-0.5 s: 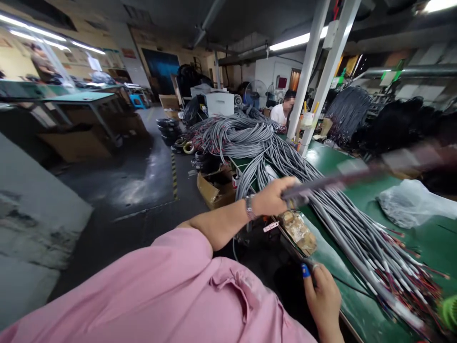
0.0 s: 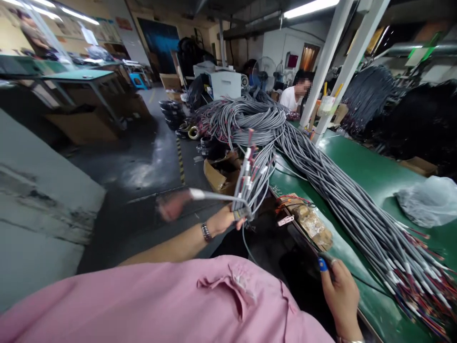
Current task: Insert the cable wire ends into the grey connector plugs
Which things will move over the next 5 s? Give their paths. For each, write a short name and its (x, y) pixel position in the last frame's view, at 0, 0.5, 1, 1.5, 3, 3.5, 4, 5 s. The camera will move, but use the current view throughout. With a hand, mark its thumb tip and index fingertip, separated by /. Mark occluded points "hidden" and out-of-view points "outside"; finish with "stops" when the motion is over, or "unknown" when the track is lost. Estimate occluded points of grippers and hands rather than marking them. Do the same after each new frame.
bunch of grey cables with coloured wire ends: (243, 195) (256, 192) (241, 202) (222, 201) (263, 218) (257, 212) stops
left hand: (249, 207)/(246, 218) (263, 207)/(264, 215) (249, 217)/(255, 220) (230, 206)/(236, 214) (270, 241)/(264, 242) (271, 229)/(267, 236) stops

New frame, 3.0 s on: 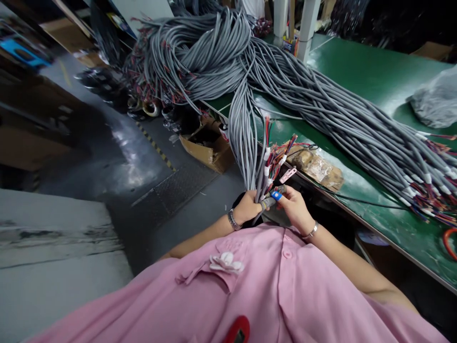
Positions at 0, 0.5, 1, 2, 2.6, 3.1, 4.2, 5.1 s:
bunch of grey cables with coloured wire ends: (261, 181) (253, 177) (255, 175) (251, 178) (252, 177) (252, 175) (259, 178) (260, 171)
left hand: (276, 203)/(270, 206) (273, 191)/(271, 199) (274, 192)/(272, 199) (274, 195)/(268, 199) (273, 194)/(270, 201) (274, 192)/(271, 197) (276, 199)/(270, 206) (278, 192)/(274, 195)
right hand: (273, 192)/(274, 193) (279, 190)/(279, 192) (279, 189)/(282, 194) (274, 190)/(275, 193) (277, 191)/(279, 194) (279, 192)/(281, 195) (277, 192)/(277, 196) (304, 169)/(290, 178)

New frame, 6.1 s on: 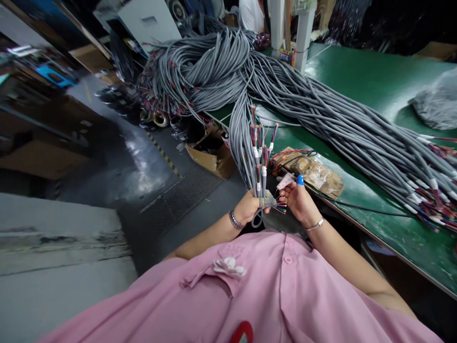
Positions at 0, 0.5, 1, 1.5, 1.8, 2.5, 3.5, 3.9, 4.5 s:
bunch of grey cables with coloured wire ends: (260, 178) (255, 180) (256, 180) (252, 179) (253, 179) (249, 180) (252, 187) (262, 189) (259, 187)
left hand: (276, 202)/(272, 206) (274, 196)/(272, 202) (274, 198)/(270, 204) (273, 195)/(270, 202) (273, 194)/(270, 203) (270, 193)/(269, 200) (272, 202)/(269, 209) (278, 211)/(274, 215) (276, 203)/(273, 206)
right hand: (299, 176)/(284, 186) (291, 176)/(285, 183) (297, 175)/(284, 182) (294, 176)/(282, 182) (293, 175)/(284, 181) (293, 177)/(284, 181) (282, 193)/(279, 198) (274, 199)/(276, 202) (279, 202)/(276, 200)

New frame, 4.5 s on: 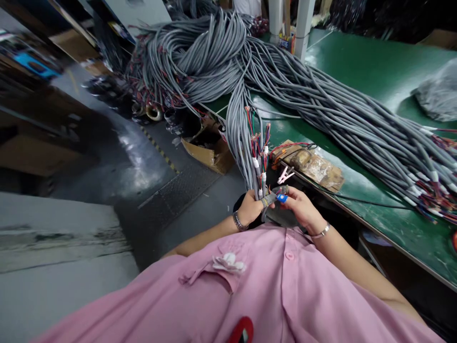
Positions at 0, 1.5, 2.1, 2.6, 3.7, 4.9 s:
right hand: (279, 196)/(276, 194) (292, 171)/(281, 180) (291, 171)/(283, 179) (302, 169)/(282, 178) (280, 190)/(280, 192) (281, 196)/(277, 192)

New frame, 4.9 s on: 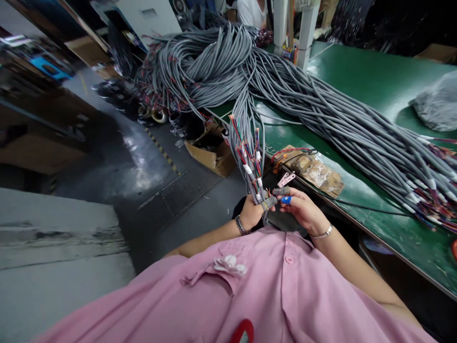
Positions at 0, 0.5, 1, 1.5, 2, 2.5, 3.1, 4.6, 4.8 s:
left hand: (276, 200)/(273, 206) (277, 202)/(274, 206) (275, 199)/(273, 203) (277, 192)/(274, 198) (277, 193)/(273, 198) (275, 193)/(272, 196) (276, 192)/(272, 196) (277, 199)/(274, 201) (278, 200)/(275, 204)
right hand: (282, 199)/(278, 194) (279, 201)/(278, 197) (283, 195)/(282, 195) (294, 174)/(286, 178) (298, 172)/(286, 180) (294, 174)/(284, 180) (292, 172)/(287, 179) (282, 201)/(282, 198) (281, 197)/(281, 199)

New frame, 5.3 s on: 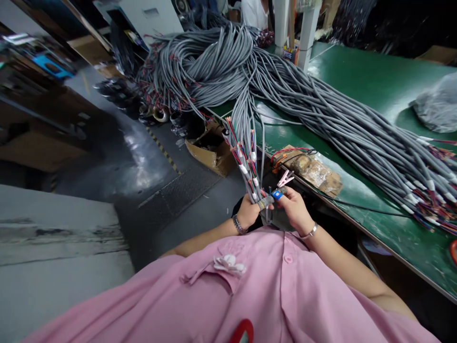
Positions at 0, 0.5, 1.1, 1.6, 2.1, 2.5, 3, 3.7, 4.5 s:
bunch of grey cables with coloured wire ends: (253, 184) (252, 182) (253, 183) (261, 185) (262, 186) (261, 185) (255, 181) (261, 175) (257, 176)
left hand: (272, 199)/(272, 204) (271, 195)/(270, 202) (271, 199)/(269, 202) (276, 208)/(271, 211) (276, 208)/(270, 212) (276, 207)/(269, 211) (272, 201)/(269, 201) (277, 197)/(275, 197) (275, 195)/(273, 199)
right hand: (275, 193)/(277, 198) (277, 195)/(279, 198) (281, 196)/(279, 198) (275, 196)/(276, 188) (273, 194)/(276, 189) (275, 198)/(277, 191) (296, 179)/(285, 186) (294, 173)/(284, 179) (294, 174)/(283, 180)

